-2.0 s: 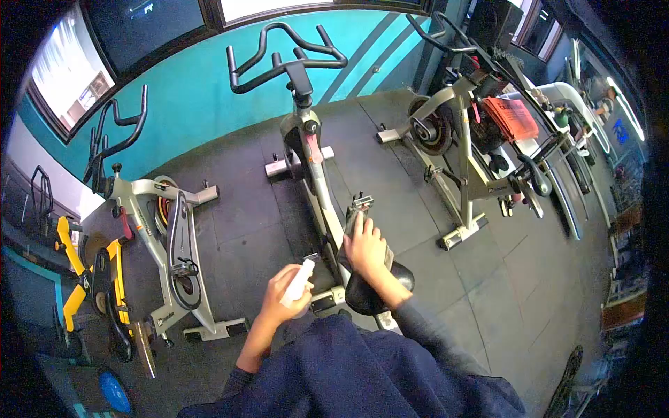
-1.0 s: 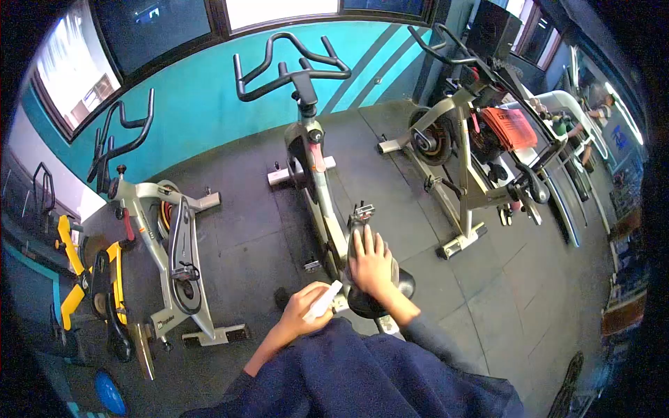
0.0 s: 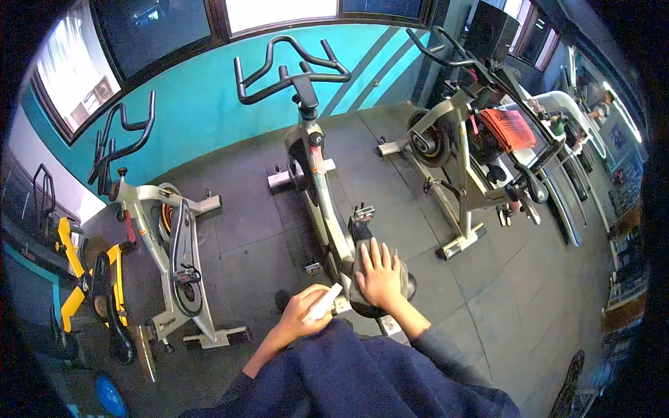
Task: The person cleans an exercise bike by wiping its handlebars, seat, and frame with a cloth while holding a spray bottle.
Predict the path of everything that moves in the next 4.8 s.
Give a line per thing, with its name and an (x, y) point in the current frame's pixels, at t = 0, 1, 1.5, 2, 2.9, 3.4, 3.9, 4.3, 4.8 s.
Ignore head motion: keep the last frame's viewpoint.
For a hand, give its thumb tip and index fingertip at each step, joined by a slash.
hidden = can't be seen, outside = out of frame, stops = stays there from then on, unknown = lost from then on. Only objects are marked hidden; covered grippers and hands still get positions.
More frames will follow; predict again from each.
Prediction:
clear spray bottle with white nozzle: (319, 310) (321, 307) (308, 311) (303, 289) (214, 218) (207, 213) (234, 167) (258, 143) (261, 144)
gray cleaning cloth: (378, 274) (379, 289) (359, 245) (368, 258) (369, 243) (368, 240) (367, 242) (362, 234) (339, 158)
left hand: (331, 313)/(332, 294) (330, 305)/(333, 290) (320, 311)/(319, 295) (311, 287)/(312, 270) (221, 220)/(222, 208) (215, 213)/(217, 203) (245, 162)/(247, 154) (271, 138)/(277, 122) (271, 140)/(275, 130)
right hand: (358, 274)/(364, 245) (354, 294)/(356, 271) (350, 249)/(352, 223) (352, 256)/(365, 228) (367, 212)/(378, 229) (371, 212)/(378, 228) (368, 216)/(375, 233) (364, 213)/(371, 228) (343, 145)/(354, 143)

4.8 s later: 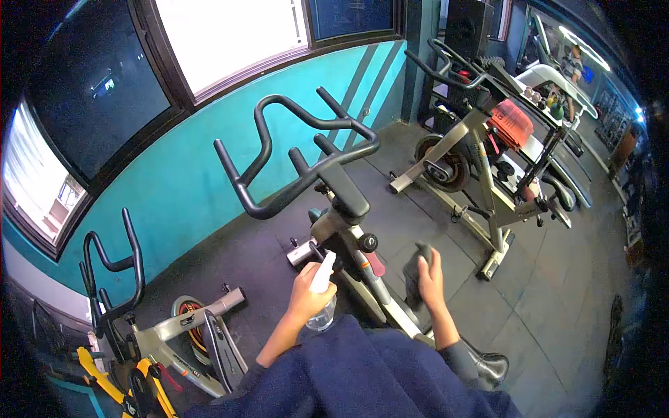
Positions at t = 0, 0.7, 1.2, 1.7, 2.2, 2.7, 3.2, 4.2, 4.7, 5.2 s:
clear spray bottle with white nozzle: (321, 294) (309, 295) (322, 291) (317, 298) (322, 296) (319, 301) (314, 305) (308, 296) (307, 300) (324, 298)
gray cleaning cloth: (417, 275) (387, 236) (363, 248) (379, 242) (373, 242) (381, 242) (350, 247) (347, 234) (342, 230) (375, 246)
left hand: (332, 283)/(331, 268) (321, 294)/(320, 282) (334, 292)/(334, 279) (328, 298)/(327, 285) (333, 295)/(333, 282) (330, 301)/(330, 288) (325, 306)/(324, 293) (320, 296)/(319, 284) (319, 300)/(318, 288) (336, 299)/(334, 288)
right hand: (420, 259)/(426, 247) (370, 227)/(370, 218) (362, 255)/(355, 235) (364, 239)/(355, 220) (363, 234)/(356, 219) (370, 235)/(364, 222) (350, 252)/(340, 237) (337, 227)/(341, 219) (330, 217)/(333, 211) (371, 241)/(370, 222)

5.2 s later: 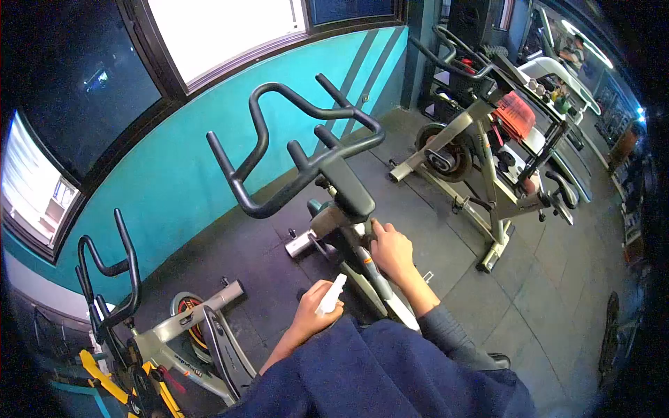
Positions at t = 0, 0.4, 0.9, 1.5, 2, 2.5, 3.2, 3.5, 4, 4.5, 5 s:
gray cleaning cloth: (380, 247) (388, 244) (361, 252) (390, 238) (372, 238) (360, 237) (374, 240) (386, 224) (399, 224) (434, 212) (446, 210)
right hand: (376, 241)/(375, 221) (368, 234)/(371, 223) (358, 258)/(355, 238) (371, 227)/(372, 222) (360, 241)/(361, 217) (337, 223)/(342, 220) (363, 236)/(363, 217) (387, 228)/(382, 209) (375, 215)/(378, 216) (442, 202)/(426, 197) (449, 185)/(445, 175)

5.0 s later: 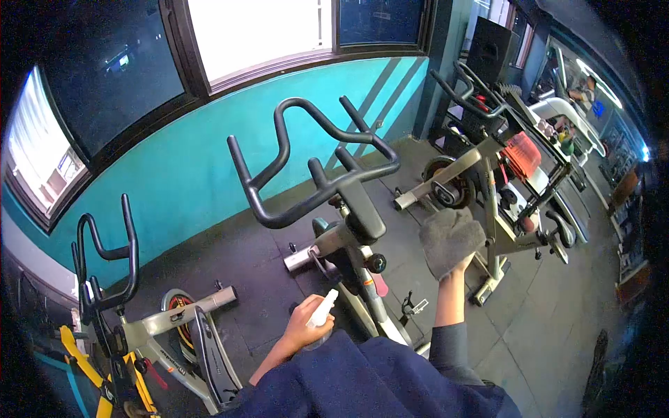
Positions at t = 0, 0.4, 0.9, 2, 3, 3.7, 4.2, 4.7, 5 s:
clear spray bottle with white nozzle: (319, 319) (320, 319) (323, 316) (313, 324) (286, 330) (248, 319) (237, 323) (261, 308) (272, 295)
gray cleaning cloth: (451, 240) (361, 210) (350, 192) (354, 204) (362, 213) (358, 214) (362, 214) (369, 213) (372, 212)
left hand: (331, 319)/(330, 306) (333, 321)/(332, 309) (334, 316)/(334, 303) (325, 323)/(325, 312) (296, 328)/(296, 314) (255, 320)/(256, 305) (239, 329)/(244, 314) (265, 313)/(270, 301) (278, 298)/(282, 289)
right hand: (456, 218)/(453, 208) (350, 225)/(356, 194) (340, 204)/(348, 175) (352, 219)/(350, 191) (355, 224)/(361, 195) (353, 202)/(369, 183) (361, 195)/(374, 186) (369, 187)/(381, 193) (369, 187)/(382, 189)

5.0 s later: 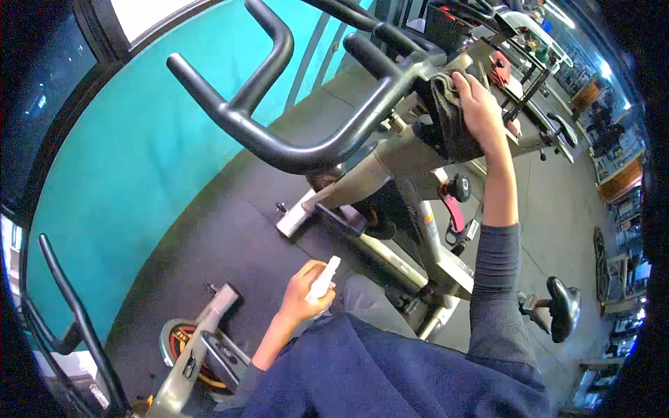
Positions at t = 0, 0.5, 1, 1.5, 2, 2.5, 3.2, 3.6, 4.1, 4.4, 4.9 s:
clear spray bottle with white nozzle: (319, 289) (331, 267) (333, 264) (330, 237) stops
gray cleaning cloth: (455, 113) (469, 112) (475, 129) (457, 264) (458, 273) (376, 182) (367, 177) (374, 196) (371, 184) (375, 197) (371, 186)
left hand: (330, 289)/(331, 274) (339, 266)/(340, 253) (344, 261)/(342, 252) (338, 234)/(339, 225) (339, 237)/(340, 226) (338, 242)/(343, 231) (340, 237)/(343, 222) (340, 237)/(342, 220) (340, 239)/(342, 223) (340, 239)/(342, 222) (341, 239)/(343, 228)
right hand: (455, 73)/(457, 79) (459, 77)/(460, 74) (514, 123)/(508, 88) (483, 253)/(474, 231) (460, 262)/(482, 247) (358, 182)/(367, 161) (355, 175)/(363, 153) (368, 199)/(378, 180) (358, 184)/(367, 165) (373, 198)/(380, 180) (358, 183)/(368, 165)

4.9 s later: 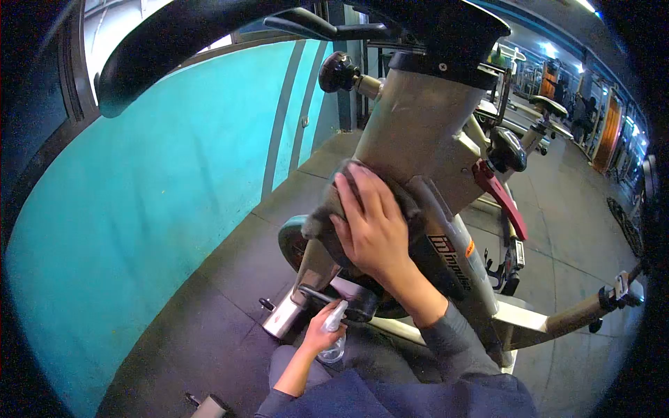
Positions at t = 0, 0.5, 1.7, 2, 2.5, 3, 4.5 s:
gray cleaning cloth: (361, 214) (362, 214) (349, 204) (373, 244) (348, 208) (344, 210) (346, 219)
right hand: (338, 217)/(344, 177) (346, 214)/(343, 176) (327, 210)/(327, 178) (360, 253)/(356, 219) (323, 214)/(325, 177) (328, 223)/(325, 184) (337, 227)/(327, 190)

